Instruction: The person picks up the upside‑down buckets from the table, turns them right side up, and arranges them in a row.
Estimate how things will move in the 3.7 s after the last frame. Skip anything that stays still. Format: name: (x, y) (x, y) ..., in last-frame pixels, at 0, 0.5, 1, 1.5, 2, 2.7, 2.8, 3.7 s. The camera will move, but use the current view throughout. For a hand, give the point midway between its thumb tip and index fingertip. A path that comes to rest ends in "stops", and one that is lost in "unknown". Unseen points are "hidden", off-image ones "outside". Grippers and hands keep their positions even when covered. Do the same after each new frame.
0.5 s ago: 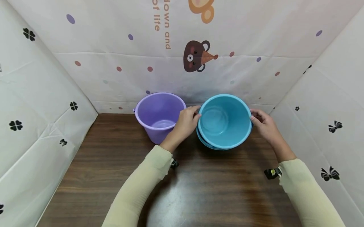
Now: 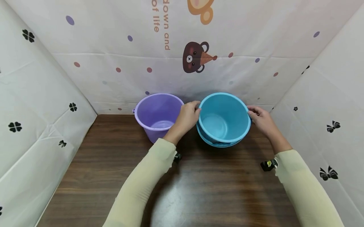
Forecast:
left hand: (202, 104) (204, 104) (202, 103) (200, 102) (198, 105) (186, 94) (183, 95) (168, 105)
right hand: (250, 108) (248, 105) (245, 104) (244, 103) (244, 103) (246, 105) (247, 104) (243, 110)

